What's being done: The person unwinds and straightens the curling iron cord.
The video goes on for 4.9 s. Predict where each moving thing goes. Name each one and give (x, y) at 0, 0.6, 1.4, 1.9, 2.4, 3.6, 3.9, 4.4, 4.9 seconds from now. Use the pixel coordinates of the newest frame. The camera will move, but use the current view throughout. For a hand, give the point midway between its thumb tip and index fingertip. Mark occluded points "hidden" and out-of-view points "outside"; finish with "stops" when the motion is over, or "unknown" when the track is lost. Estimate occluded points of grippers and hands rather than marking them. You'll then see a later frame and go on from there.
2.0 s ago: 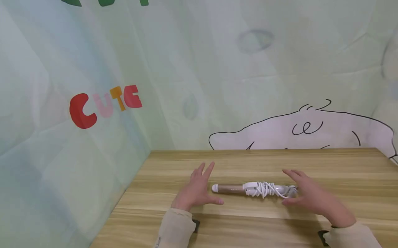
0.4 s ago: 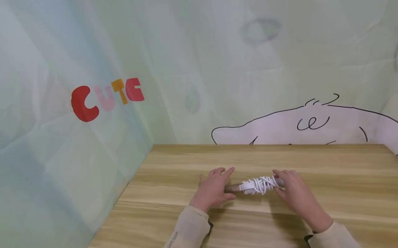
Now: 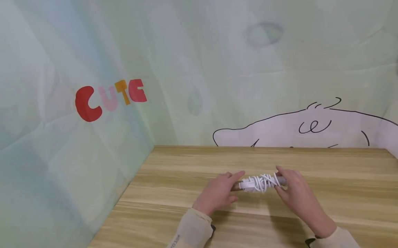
white curling iron with cord: (251, 184) (245, 174) (252, 174) (250, 173) (247, 176) (252, 193) (249, 187) (246, 183) (246, 178)
left hand: (233, 183) (227, 175) (232, 176) (230, 175) (228, 178) (233, 191) (230, 187) (227, 183) (229, 179)
right hand: (267, 176) (275, 161) (277, 167) (275, 169) (272, 172) (293, 191) (290, 196) (273, 182) (257, 188)

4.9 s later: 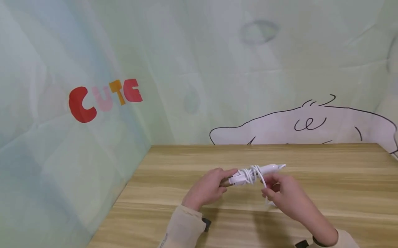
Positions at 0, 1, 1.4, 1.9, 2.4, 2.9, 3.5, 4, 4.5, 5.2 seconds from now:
white curling iron with cord: (242, 177) (248, 214) (254, 202) (244, 183) (239, 180) (240, 177) (235, 172) (235, 181) (235, 195) (247, 219)
left hand: (225, 178) (232, 212) (235, 203) (226, 187) (222, 184) (230, 182) (225, 177) (226, 187) (226, 199) (235, 219)
right hand: (252, 187) (276, 179) (281, 178) (264, 196) (239, 193) (239, 192) (245, 193) (257, 190) (270, 183) (275, 177)

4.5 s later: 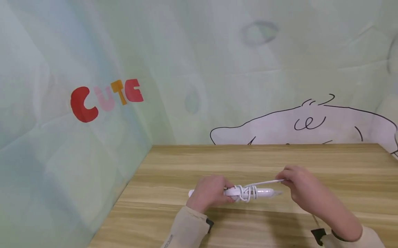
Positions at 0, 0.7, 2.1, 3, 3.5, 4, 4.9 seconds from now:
white curling iron with cord: (235, 193) (248, 217) (234, 176) (231, 203) (236, 217) (236, 198) (227, 164)
left hand: (227, 197) (236, 216) (223, 181) (221, 204) (223, 214) (227, 197) (216, 163)
right hand: (270, 181) (275, 176) (234, 194) (262, 188) (267, 180) (269, 187) (256, 194)

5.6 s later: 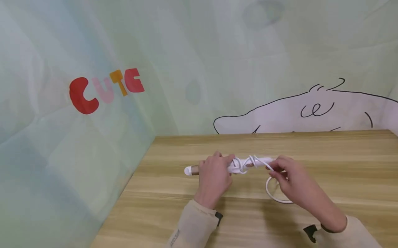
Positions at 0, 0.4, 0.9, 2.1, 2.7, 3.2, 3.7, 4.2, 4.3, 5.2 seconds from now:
white curling iron with cord: (234, 166) (241, 187) (239, 166) (239, 163) (254, 195) (256, 185) (242, 154) (245, 158) (243, 162) (239, 178)
left hand: (224, 165) (227, 184) (234, 170) (226, 166) (242, 192) (253, 187) (235, 158) (234, 160) (231, 163) (225, 179)
right hand: (258, 172) (280, 163) (266, 180) (246, 176) (285, 156) (272, 173) (264, 179) (249, 174) (250, 173) (273, 174)

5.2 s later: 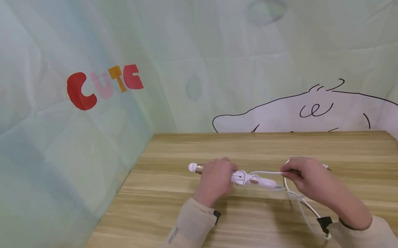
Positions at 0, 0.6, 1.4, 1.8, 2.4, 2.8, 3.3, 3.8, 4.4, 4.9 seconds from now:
white curling iron with cord: (238, 177) (230, 157) (243, 159) (236, 165) (239, 196) (242, 211) (237, 155) (235, 149) (241, 153) (230, 153)
left hand: (224, 177) (221, 164) (233, 162) (224, 167) (224, 197) (230, 208) (233, 160) (232, 155) (237, 158) (221, 157)
right hand: (272, 174) (281, 171) (243, 180) (252, 177) (274, 165) (275, 165) (262, 178) (257, 187) (248, 175) (254, 177)

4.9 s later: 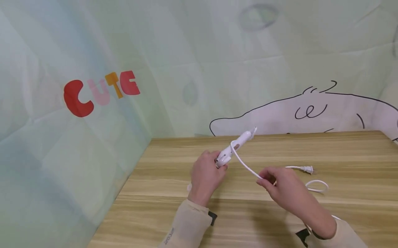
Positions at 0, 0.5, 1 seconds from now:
white curling iron with cord: (225, 156) (228, 176) hidden
left hand: (217, 160) (217, 177) unknown
right hand: (249, 179) (259, 166) unknown

